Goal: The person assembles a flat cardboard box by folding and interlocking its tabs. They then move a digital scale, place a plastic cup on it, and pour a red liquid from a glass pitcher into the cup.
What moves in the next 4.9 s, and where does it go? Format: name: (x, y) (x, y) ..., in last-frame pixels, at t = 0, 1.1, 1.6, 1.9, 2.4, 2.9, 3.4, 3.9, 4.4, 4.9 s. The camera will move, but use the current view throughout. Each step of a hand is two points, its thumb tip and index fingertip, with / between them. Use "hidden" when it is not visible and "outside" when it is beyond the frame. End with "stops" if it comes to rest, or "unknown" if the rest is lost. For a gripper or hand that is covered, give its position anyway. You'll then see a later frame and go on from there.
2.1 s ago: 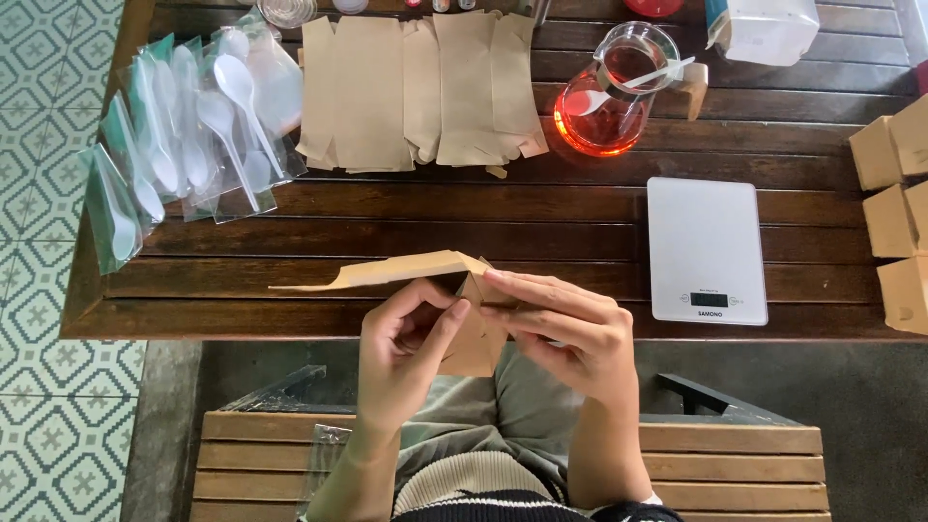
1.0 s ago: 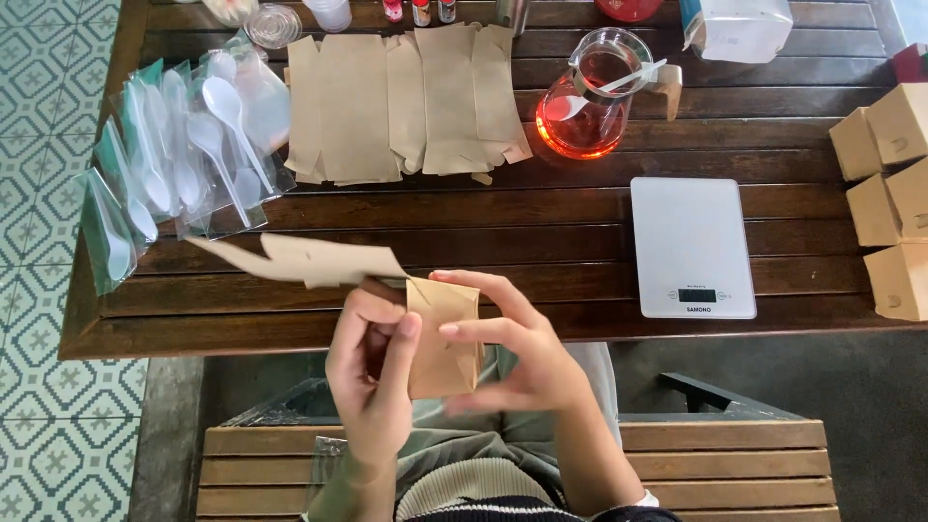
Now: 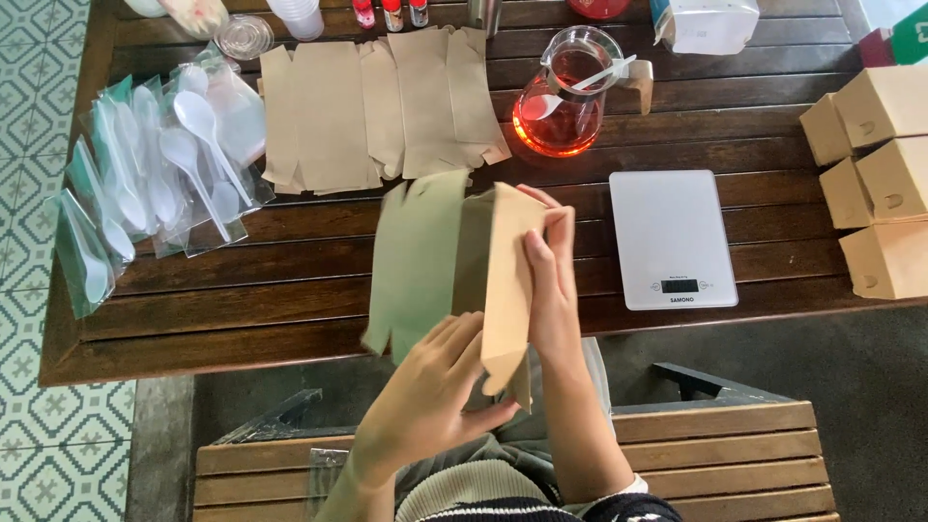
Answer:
brown cardboard clamshell box: (461, 276) (431, 323) (430, 333) (448, 326) (439, 308) (444, 311) (442, 311) (444, 309) (445, 321) (438, 312)
left hand: (524, 398)/(513, 338) (459, 394)/(417, 309) (424, 333)/(417, 293) (453, 326)/(452, 301) (449, 298)/(442, 279) (451, 283)/(453, 266) (455, 288)/(457, 267) (463, 292)/(459, 268) (471, 323)/(476, 312) (502, 339)/(502, 334)
right hand: (533, 232)/(531, 234) (462, 415)/(477, 314) (524, 367)/(470, 308) (516, 356)/(501, 324) (502, 306)/(481, 291) (478, 278)/(489, 276) (477, 277)/(495, 271) (479, 277)/(495, 268) (488, 319)/(513, 304) (476, 306)/(469, 274)

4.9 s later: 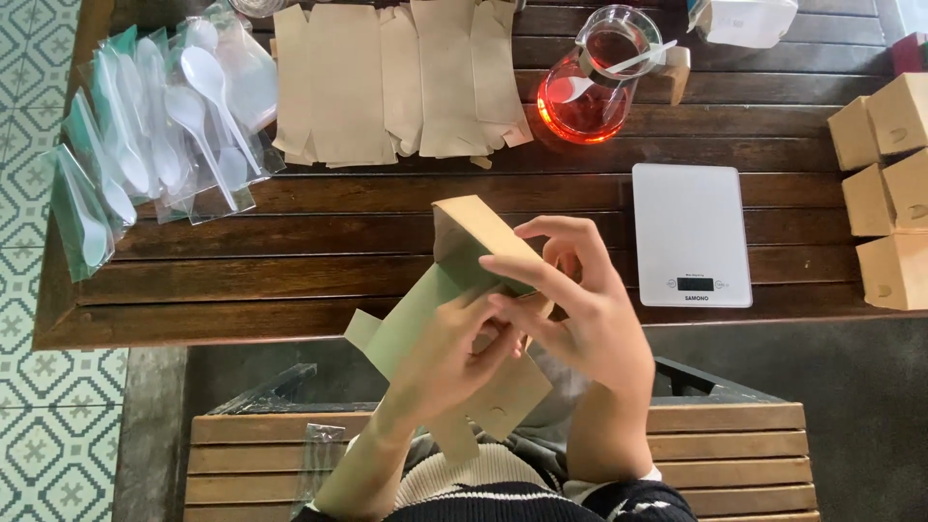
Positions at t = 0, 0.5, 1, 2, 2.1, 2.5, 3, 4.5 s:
brown cardboard clamshell box: (457, 297) (420, 270) (442, 288) (395, 273) (396, 272) (403, 275) (403, 277) (401, 243)
left hand: (519, 329)/(520, 324) (482, 326)/(487, 320) (479, 340)/(483, 343) (432, 269)/(445, 272) (432, 269)/(445, 272) (436, 270)/(455, 267) (434, 266)/(463, 261) (456, 301)/(415, 238)
right hand: (497, 293)/(494, 261) (521, 286)/(522, 298) (498, 331)/(503, 326) (486, 270)/(463, 293) (486, 272)/(467, 293) (489, 271)/(469, 291) (485, 274)/(471, 275) (490, 261)/(483, 278)

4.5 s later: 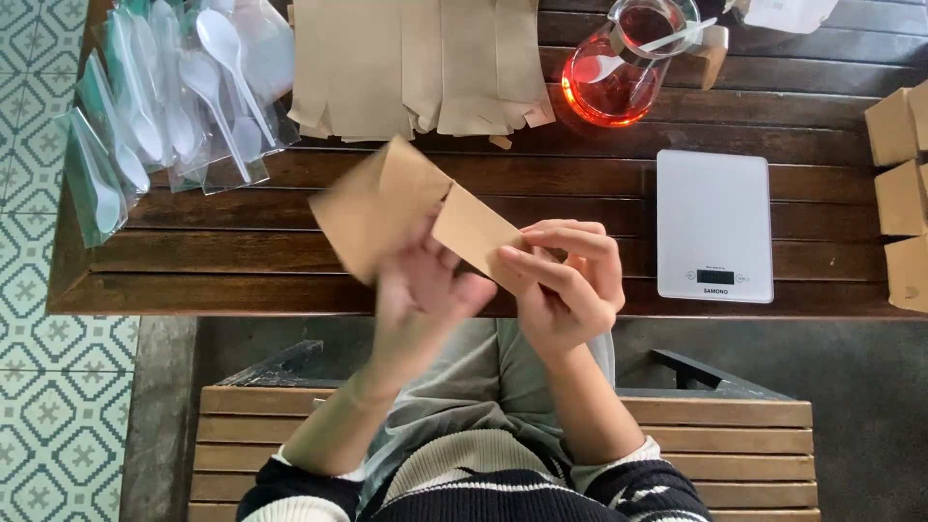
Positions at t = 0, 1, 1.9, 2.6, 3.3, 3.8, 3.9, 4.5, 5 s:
brown cardboard clamshell box: (416, 218) (451, 175) (484, 171) (494, 180) (446, 202) (413, 246) (405, 240) (398, 238) (396, 243)
left hand: (470, 280)/(430, 213) (500, 251)/(500, 241) (522, 265)/(513, 257) (525, 275)/(521, 271) (510, 254)/(521, 249) (499, 254)/(493, 228) (497, 251)/(498, 238) (490, 249)/(494, 246) (489, 240)/(482, 237)
right hand: (507, 239)/(499, 257) (495, 249)/(512, 227) (540, 212)/(544, 220) (570, 199)/(567, 212) (516, 249)/(514, 268) (512, 239)/(514, 248) (511, 235)/(515, 241) (504, 228)/(506, 237) (495, 229)/(499, 237)

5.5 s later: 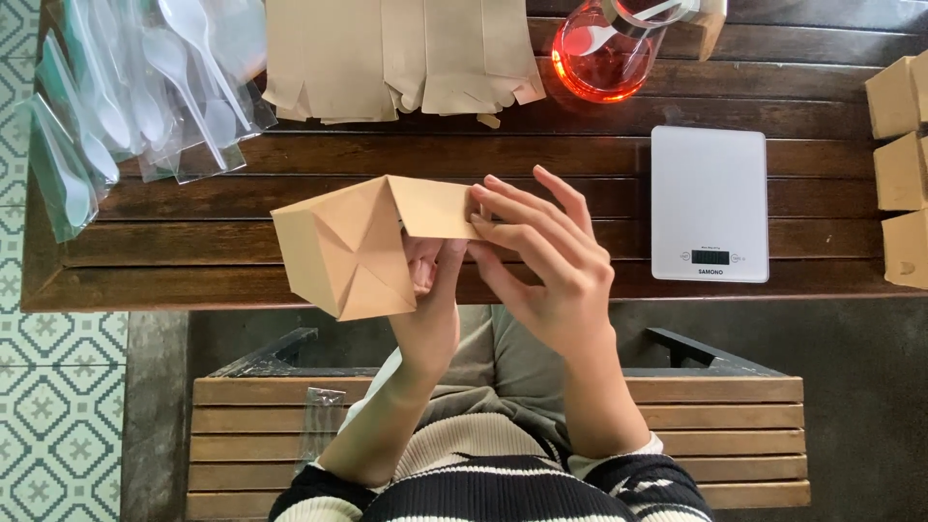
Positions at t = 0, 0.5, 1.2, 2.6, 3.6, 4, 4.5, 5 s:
brown cardboard clamshell box: (374, 239) (413, 266) (478, 196) (479, 224) (445, 233) (445, 237) (438, 244) (442, 243)
left hand: (457, 243)/(432, 222) (493, 266)/(488, 235) (534, 278)/(530, 274) (476, 246)/(493, 254) (510, 279)/(505, 256) (505, 277)/(499, 241) (509, 279)/(494, 248) (515, 278)/(514, 258)
right hand: (467, 236)/(470, 234) (504, 213)/(511, 233) (609, 159)/(599, 168) (518, 259)/(533, 261) (526, 266)/(542, 264) (530, 263)/(542, 260) (517, 256)/(527, 259) (516, 255)/(536, 253)

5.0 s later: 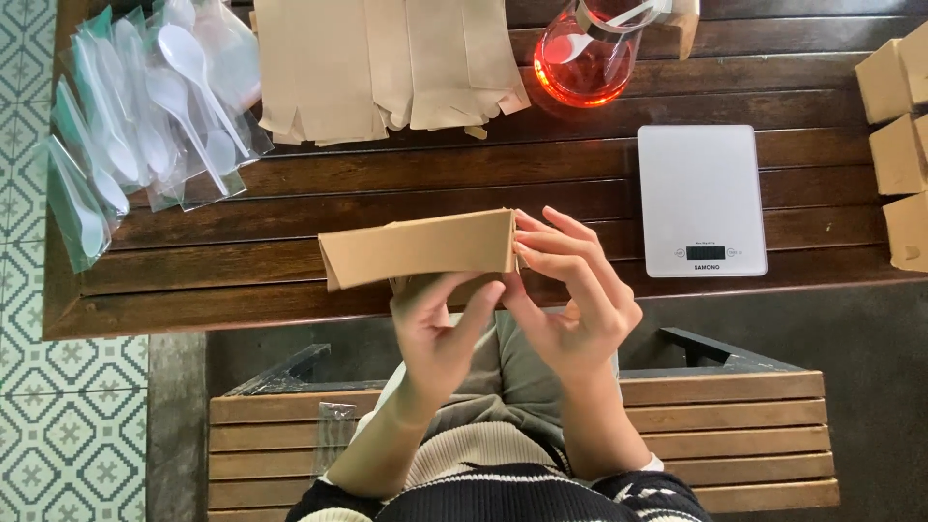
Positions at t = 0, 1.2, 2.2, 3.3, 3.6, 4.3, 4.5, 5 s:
brown cardboard clamshell box: (423, 252) (516, 210) (452, 217) (113, 236) (118, 234) (97, 236) stops
white digital scale: (702, 200) (702, 200) (702, 200) (702, 200) (702, 200) (702, 200) (702, 200) (654, 198)
left hand: (498, 282)/(496, 263) (494, 330)/(516, 325) (411, 211)/(381, 178) (13, 235)/(0, 227) (43, 227)/(13, 223) (546, 196)/(548, 155) (615, 186)/(607, 151) (584, 191)/(585, 155)
right hand: (495, 259)/(513, 256) (619, 190)/(624, 210) (463, 234)/(463, 212) (763, 202)/(743, 193) (777, 192)/(795, 193) (779, 164)/(775, 141) (815, 165)/(772, 143) (784, 169)/(742, 145)

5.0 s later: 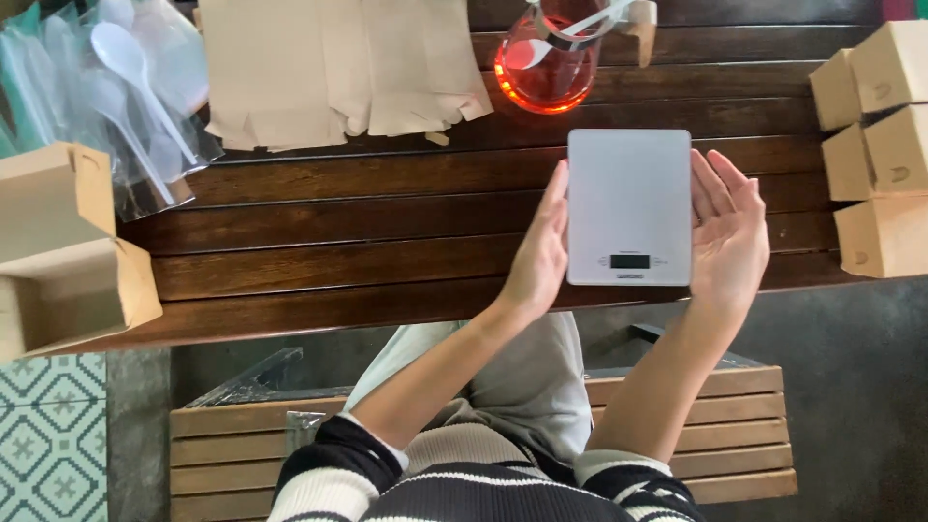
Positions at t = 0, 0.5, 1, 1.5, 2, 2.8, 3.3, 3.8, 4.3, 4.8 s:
white digital scale: (628, 207) (437, 204) (400, 218) stops
small clear plastic cup: hidden hidden hidden hidden outside outside outside (287, 10) (381, 210) (393, 199)
left hand: (558, 203)/(560, 165) (320, 220)/(346, 168) (295, 222)/(319, 178) (290, 229)/(288, 171) outside outside outside unknown
right hand: (751, 183)/(711, 158) (529, 177)/(505, 150) (464, 194)/(447, 176) (475, 202)/(467, 176) (528, 222)/(527, 197) (535, 207)/(530, 180) (533, 207)/(527, 179) (531, 208)/(529, 181) (529, 208)/(536, 186) (701, 31)/(692, 31)

